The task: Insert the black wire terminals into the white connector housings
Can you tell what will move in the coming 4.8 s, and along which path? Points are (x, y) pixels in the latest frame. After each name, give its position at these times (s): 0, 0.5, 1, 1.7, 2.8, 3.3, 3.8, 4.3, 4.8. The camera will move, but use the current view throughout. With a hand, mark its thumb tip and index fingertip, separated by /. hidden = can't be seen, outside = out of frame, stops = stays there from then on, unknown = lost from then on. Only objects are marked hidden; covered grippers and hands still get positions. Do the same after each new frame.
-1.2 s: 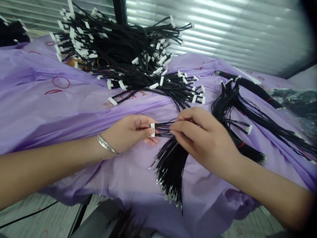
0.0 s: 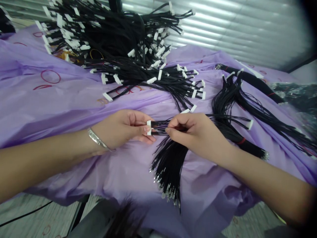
black wire with metal terminal: hidden hidden hidden (155, 141) (162, 124) (159, 127) hidden hidden hidden
black wire with metal terminal: hidden hidden hidden hidden hidden hidden hidden (155, 142) (157, 130)
left hand: (157, 131)/(159, 132) (157, 134)/(160, 133) (155, 126)/(158, 125) (155, 127)/(156, 127) (154, 129)/(159, 125) (158, 131)/(160, 128) (155, 128)/(159, 126) (156, 129)/(158, 127) (157, 133)/(159, 130)
right hand: (169, 132)/(173, 138) (164, 133)/(165, 140) (171, 131)/(168, 132) (163, 140)/(163, 141) (166, 125)/(170, 131) (163, 127)/(167, 134) (176, 127)/(168, 125) (162, 146)/(157, 144) (162, 132)/(160, 125)

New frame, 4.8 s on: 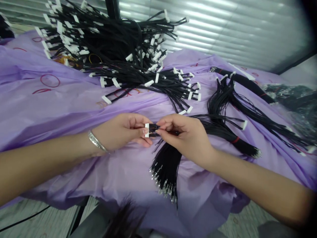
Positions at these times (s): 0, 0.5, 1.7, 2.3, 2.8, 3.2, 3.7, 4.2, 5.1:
white connector housing with black wires: (148, 130) (148, 131) (147, 126) (147, 126) (147, 127) (146, 127) (149, 124) (146, 110) (144, 108)
left hand: (155, 134)/(157, 131) (154, 134)/(157, 135) (152, 128)/(154, 123) (153, 130)/(155, 125) (151, 129)/(153, 124) (154, 128)/(151, 123) (159, 125)/(154, 122) (155, 119)/(154, 105) (149, 115)/(146, 95)
right hand: (160, 133)/(157, 127) (159, 134)/(155, 135) (162, 133)/(160, 135) (161, 128)/(162, 134) (162, 128)/(163, 134) (160, 132)/(161, 137) (162, 132)/(159, 132) (169, 139)/(163, 140) (169, 140)/(172, 142)

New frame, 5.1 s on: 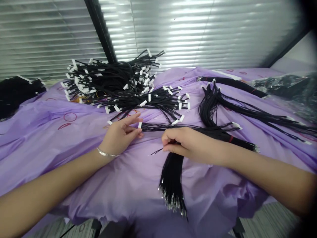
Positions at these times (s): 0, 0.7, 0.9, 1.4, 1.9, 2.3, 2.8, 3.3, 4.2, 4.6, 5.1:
white connector housing with black wires: (140, 126) (146, 140) (146, 144) (146, 145) (146, 146) (146, 146) (147, 147) (145, 141) (145, 142) (146, 144) (146, 145)
black wire with metal terminal: (159, 150) (157, 140) (156, 144) (156, 142) (156, 142) (156, 143) (153, 145) hidden hidden hidden hidden
black wire with metal terminal: hidden hidden hidden hidden hidden hidden hidden hidden (151, 153) (155, 143) (156, 144)
left hand: (145, 130)/(141, 114) (148, 144)/(151, 135) (148, 147)/(152, 138) (150, 144)/(154, 138) (151, 147)/(156, 140) (151, 148)/(154, 140) (152, 149)/(155, 141) (149, 142)/(152, 135) (149, 144)/(151, 136) (149, 146)/(153, 137) (149, 148)/(153, 139)
right hand: (164, 149)/(167, 150) (162, 140)/(165, 146) (162, 145)/(166, 150) (160, 142)/(164, 147) (162, 142)/(165, 147) (162, 143)/(164, 148) (157, 143)/(158, 150) (166, 155)/(165, 156) (156, 153)/(152, 155) (159, 143)/(163, 148) (165, 145)/(165, 151)

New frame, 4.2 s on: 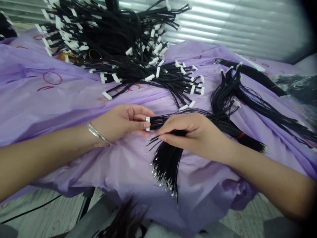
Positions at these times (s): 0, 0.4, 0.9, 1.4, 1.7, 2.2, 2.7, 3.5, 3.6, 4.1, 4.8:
black wire with metal terminal: (156, 138) (160, 126) (161, 127) (159, 129) (157, 129) (159, 129) hidden hidden hidden hidden hidden
black wire with metal terminal: hidden hidden hidden hidden hidden hidden hidden (162, 132) (156, 129) (153, 128) (153, 128)
left hand: (152, 127)/(156, 118) (153, 129)/(158, 119) (153, 130)/(158, 122) (154, 131)/(159, 123) (155, 132)/(160, 124) (153, 130)/(158, 121) (152, 127)/(155, 119) (152, 126)/(157, 118) (152, 126)/(157, 119) (152, 128)/(158, 120) (151, 129)/(157, 122)
right hand: (162, 138)/(156, 139) (166, 127)/(169, 133) (170, 131)/(170, 137) (169, 131)/(169, 138) (164, 130)/(168, 138) (164, 129)/(166, 131) (172, 124)/(168, 122) (170, 131)/(165, 130) (164, 132)/(162, 132) (159, 126)/(157, 125) (154, 127)/(154, 128)

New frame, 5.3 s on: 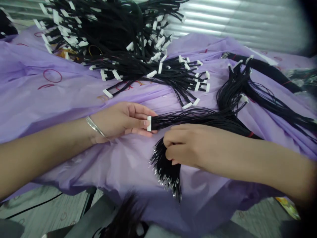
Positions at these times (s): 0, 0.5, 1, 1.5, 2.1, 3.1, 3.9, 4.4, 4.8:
black wire with metal terminal: hidden hidden hidden (163, 136) (162, 127) (160, 128) (161, 128) (158, 128) (156, 128)
right hand: (167, 156)/(176, 160) (166, 150)/(168, 154) (168, 157)/(171, 161) (169, 137)/(166, 142) (172, 129)/(174, 136) (170, 129)/(173, 135) (169, 129)/(172, 136) (168, 130)/(171, 137) (164, 129)/(166, 137)

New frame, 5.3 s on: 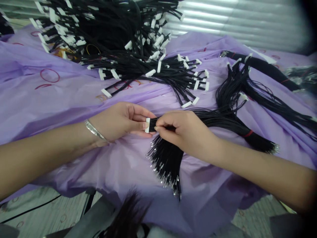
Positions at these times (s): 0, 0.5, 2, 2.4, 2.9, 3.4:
right hand: (160, 129)/(164, 136) (167, 139)/(170, 142) (164, 126)/(167, 133) (164, 130)/(167, 137) (163, 130)/(165, 135) (160, 130)/(161, 133)

